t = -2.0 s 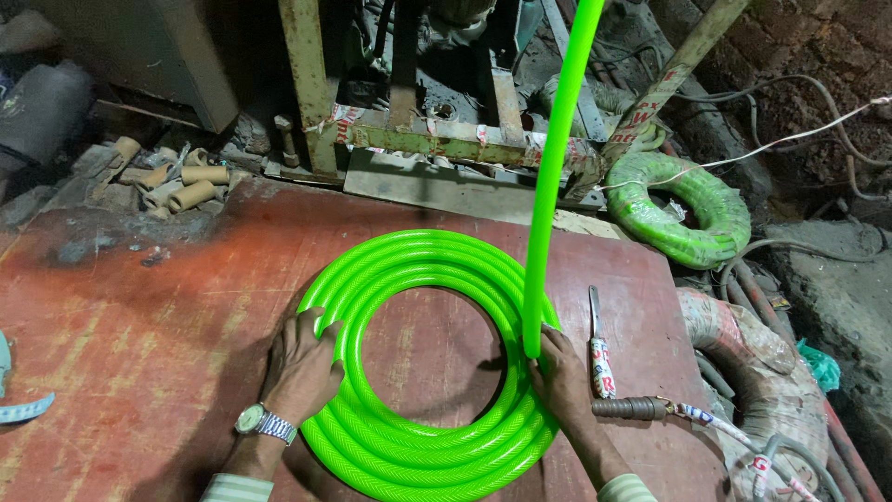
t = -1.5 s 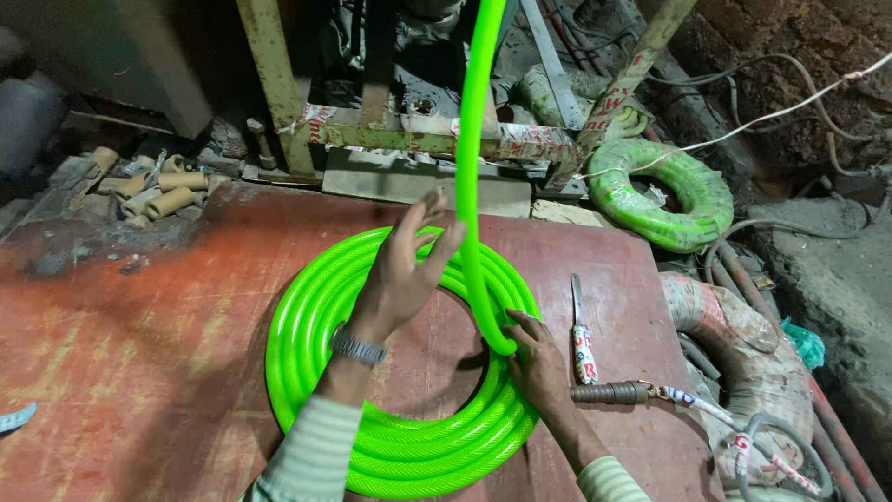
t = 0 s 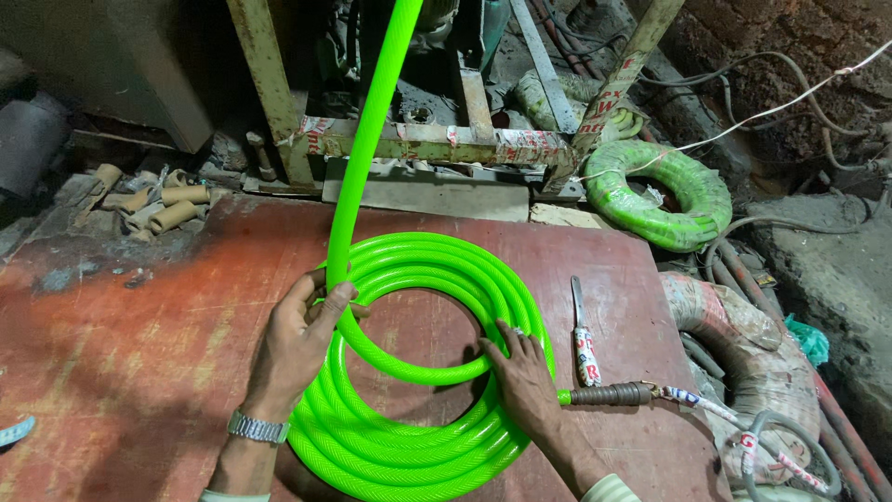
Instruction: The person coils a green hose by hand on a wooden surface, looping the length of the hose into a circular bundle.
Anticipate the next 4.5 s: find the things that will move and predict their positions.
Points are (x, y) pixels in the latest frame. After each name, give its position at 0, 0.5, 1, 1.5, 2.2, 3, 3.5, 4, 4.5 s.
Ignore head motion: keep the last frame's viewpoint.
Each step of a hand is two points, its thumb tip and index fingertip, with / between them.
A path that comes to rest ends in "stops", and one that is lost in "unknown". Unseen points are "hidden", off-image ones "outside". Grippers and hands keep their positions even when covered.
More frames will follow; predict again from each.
left hand: (346, 288)/(350, 276) (347, 321)/(353, 310) (358, 334)/(365, 333) (355, 350)/(348, 333) (338, 316)/(321, 283) (333, 331)/(323, 302) (338, 339)/(329, 311) stops
right hand: (508, 369)/(480, 339) (515, 368)/(496, 337) (423, 418)/(410, 379) (436, 425)/(404, 389) (441, 445)/(417, 413) (451, 451)/(430, 428) (438, 443)/(426, 433) (366, 444)/(365, 418) (366, 439)/(360, 417)

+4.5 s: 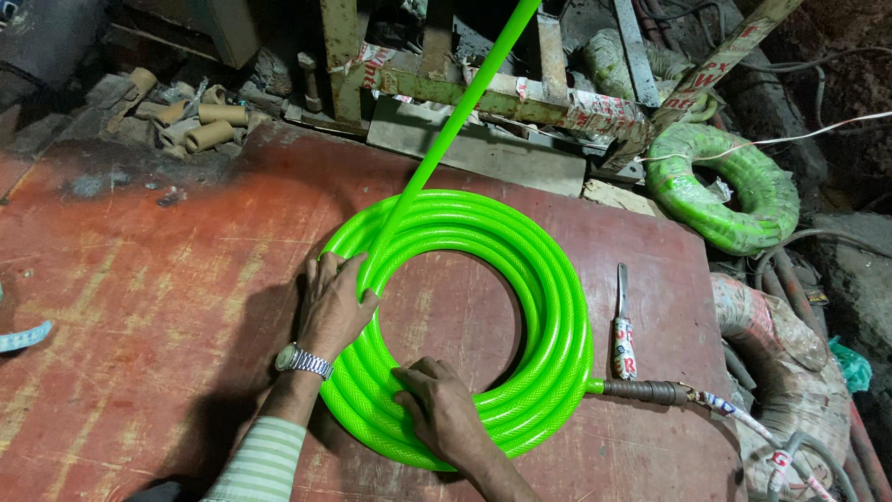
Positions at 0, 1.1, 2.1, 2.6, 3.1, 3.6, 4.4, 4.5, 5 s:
left hand: (368, 293)/(364, 254) (373, 289)/(385, 255) (370, 292)/(386, 266) (369, 293)/(385, 263) (368, 299)/(384, 263) (371, 299)/(384, 262) (371, 292)/(385, 263) (379, 290)/(388, 264) (495, 312)/(490, 260)
right hand: (396, 395)/(391, 372) outside (638, 232)/(657, 222) (605, 253)/(620, 246) (582, 281)/(596, 284) (573, 292)/(583, 288) (540, 319)/(561, 314) (539, 320)/(558, 313) (535, 346)/(540, 309)

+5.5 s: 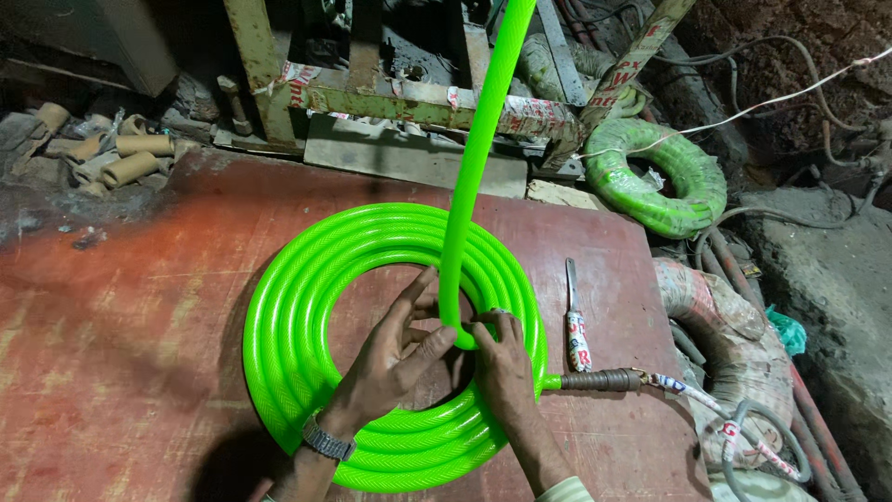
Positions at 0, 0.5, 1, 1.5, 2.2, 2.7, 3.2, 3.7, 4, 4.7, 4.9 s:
left hand: (449, 336)/(435, 271) (430, 319)/(425, 320) (420, 324)/(411, 319) (374, 279)/(367, 245) (321, 266)/(306, 220) (295, 258)/(297, 239) (299, 265)/(283, 232) (304, 285)/(290, 241) (323, 287)/(309, 254) (323, 300)/(311, 264) (330, 310)/(316, 264)
right hand: (472, 346)/(468, 325) (490, 358)/(473, 326) (436, 357)/(436, 327) (431, 378)/(425, 353) (439, 385)/(427, 357) (446, 407)/(418, 362) (446, 403)/(417, 367) (443, 408)/(421, 381) (403, 414)/(400, 392) (400, 412)/(392, 394) (404, 413)/(393, 396)

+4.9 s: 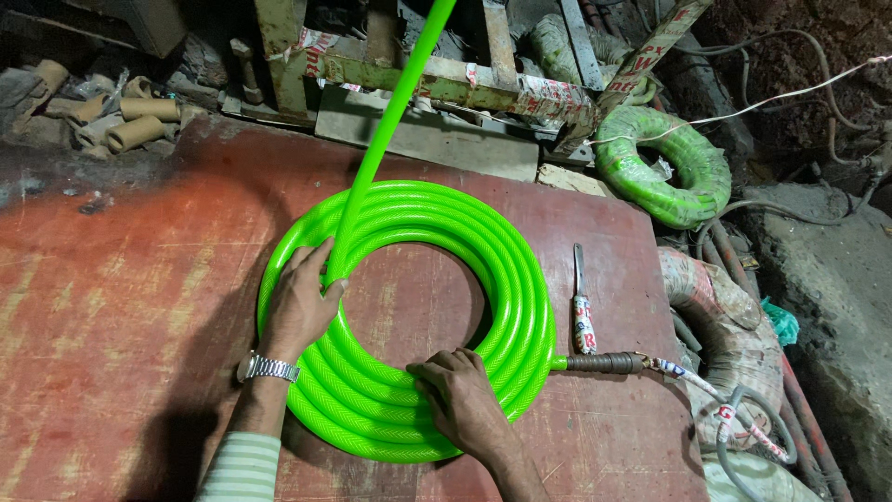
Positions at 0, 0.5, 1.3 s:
left hand: (343, 285)/(330, 238) (361, 293)/(389, 257) (344, 292)/(351, 250)
right hand: (418, 387)/(406, 370) (430, 303)/(440, 272) (625, 172)/(627, 153)

